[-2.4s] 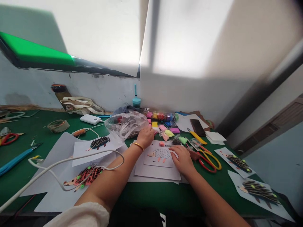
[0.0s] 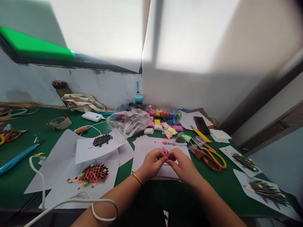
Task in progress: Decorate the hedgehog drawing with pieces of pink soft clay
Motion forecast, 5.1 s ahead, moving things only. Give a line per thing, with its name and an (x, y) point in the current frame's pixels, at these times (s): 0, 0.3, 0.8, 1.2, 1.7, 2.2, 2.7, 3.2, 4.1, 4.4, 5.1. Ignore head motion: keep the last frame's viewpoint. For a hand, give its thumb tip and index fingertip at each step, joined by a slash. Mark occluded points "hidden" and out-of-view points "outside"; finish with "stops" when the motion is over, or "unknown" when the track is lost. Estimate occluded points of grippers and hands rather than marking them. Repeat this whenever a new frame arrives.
pink clay packet: (165, 152) (164, 151) (163, 151) (164, 150) (163, 150) (163, 150) (165, 151) (167, 155) (168, 157) (169, 157) (172, 156)
left hand: (168, 157)/(166, 161) (168, 159)/(167, 163) (169, 161)/(168, 165) (167, 158)/(168, 161) (165, 160)/(167, 162) (168, 160)/(166, 162) (166, 159)/(166, 164) (164, 155)/(164, 159) (167, 154)/(167, 154) (164, 153)/(165, 154) (157, 146)/(160, 150)
right hand: (167, 159)/(169, 160) (168, 157)/(169, 160) (170, 159)/(169, 161) (171, 157)/(169, 159) (168, 158)/(169, 160) (168, 158)/(165, 160) (170, 159)/(171, 163) (171, 157)/(169, 151) (167, 159)/(165, 151) (166, 159)/(165, 151) (167, 160)/(168, 150)

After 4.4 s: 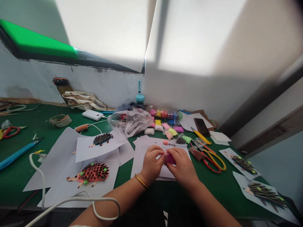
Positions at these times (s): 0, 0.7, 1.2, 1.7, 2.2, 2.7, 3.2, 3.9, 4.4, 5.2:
pink clay packet: (170, 158) (173, 157) (173, 157) (173, 157) (173, 152) (166, 139) (158, 134) stops
small piece of pink clay: hidden (159, 150) (161, 150) (161, 149) (158, 147) (156, 144) hidden hidden (161, 162) (161, 162)
left hand: (165, 154)/(166, 155) (158, 146)/(161, 151) (162, 148)/(164, 151) (163, 149)/(161, 151) (161, 148)/(160, 151) (157, 144)/(157, 147) (157, 144)/(157, 143) (160, 147)/(158, 150) (153, 158)/(152, 159) (154, 170)/(152, 158)
right hand: (167, 160)/(166, 152) (168, 160)/(169, 151) (168, 160)/(169, 151) (168, 160)/(169, 148) (170, 153)/(169, 148) (164, 134)/(162, 137) (162, 139)/(156, 136) (176, 158)/(171, 154) (176, 159)/(170, 157) (176, 164)/(172, 163)

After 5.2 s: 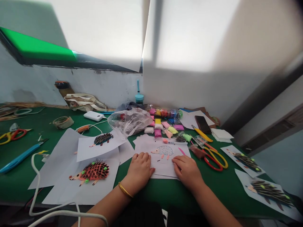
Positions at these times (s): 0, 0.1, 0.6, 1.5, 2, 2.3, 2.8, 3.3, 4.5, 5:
left hand: (154, 168)/(152, 157) (154, 168)/(151, 157) (159, 172)/(156, 157) (159, 173)/(156, 157) (157, 172)/(156, 158) (157, 172)/(156, 158) (156, 172)/(155, 156) (157, 173)/(155, 160) (158, 175)/(156, 164) (158, 175)/(156, 164)
right hand: (176, 163)/(171, 161) (176, 163)/(172, 161) (177, 162)/(174, 161) (168, 165)/(161, 161) (161, 167)/(154, 158) (159, 168)/(153, 157) (160, 166)/(155, 159) (160, 166)/(156, 160) (164, 164)/(158, 161) (164, 164)/(158, 160)

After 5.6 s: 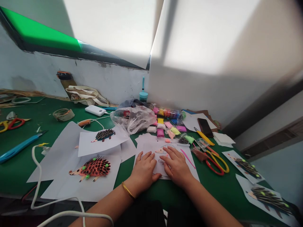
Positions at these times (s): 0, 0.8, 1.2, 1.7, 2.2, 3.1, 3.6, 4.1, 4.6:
right hand: (167, 163)/(160, 158) (167, 165)/(161, 161) (168, 166)/(161, 163) (166, 162)/(163, 162) (165, 163)/(163, 163) (166, 166)/(158, 159) (165, 165)/(157, 158) (167, 158)/(159, 151) (168, 155)/(159, 151)

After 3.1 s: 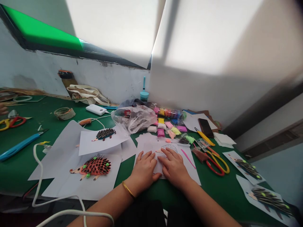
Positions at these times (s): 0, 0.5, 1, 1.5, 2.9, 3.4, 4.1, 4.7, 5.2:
right hand: (166, 166)/(158, 159) (165, 164)/(157, 158) (167, 158)/(159, 151) (168, 155)/(160, 151) (166, 158)/(158, 152) (167, 158)/(159, 153) (166, 159)/(158, 152) stops

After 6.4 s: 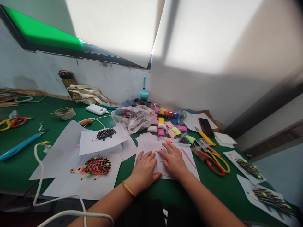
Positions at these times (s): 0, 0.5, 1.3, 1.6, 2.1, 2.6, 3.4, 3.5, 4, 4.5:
left hand: (160, 174)/(158, 164) (160, 174)/(158, 164) (159, 162)/(159, 154) (161, 159)/(161, 152) (153, 153)/(158, 154) (153, 153)/(158, 152) (162, 161)/(164, 162) (164, 163)/(165, 165) (163, 162)/(162, 163) (164, 161)/(163, 164)
right hand: (167, 159)/(159, 152) (166, 160)/(158, 152) (183, 159)/(177, 147) (183, 158)/(177, 148) (183, 158)/(177, 148) (183, 158)/(177, 148) (182, 159)/(176, 148) (182, 159)/(176, 149) (182, 159)/(176, 149) (181, 159)/(175, 151)

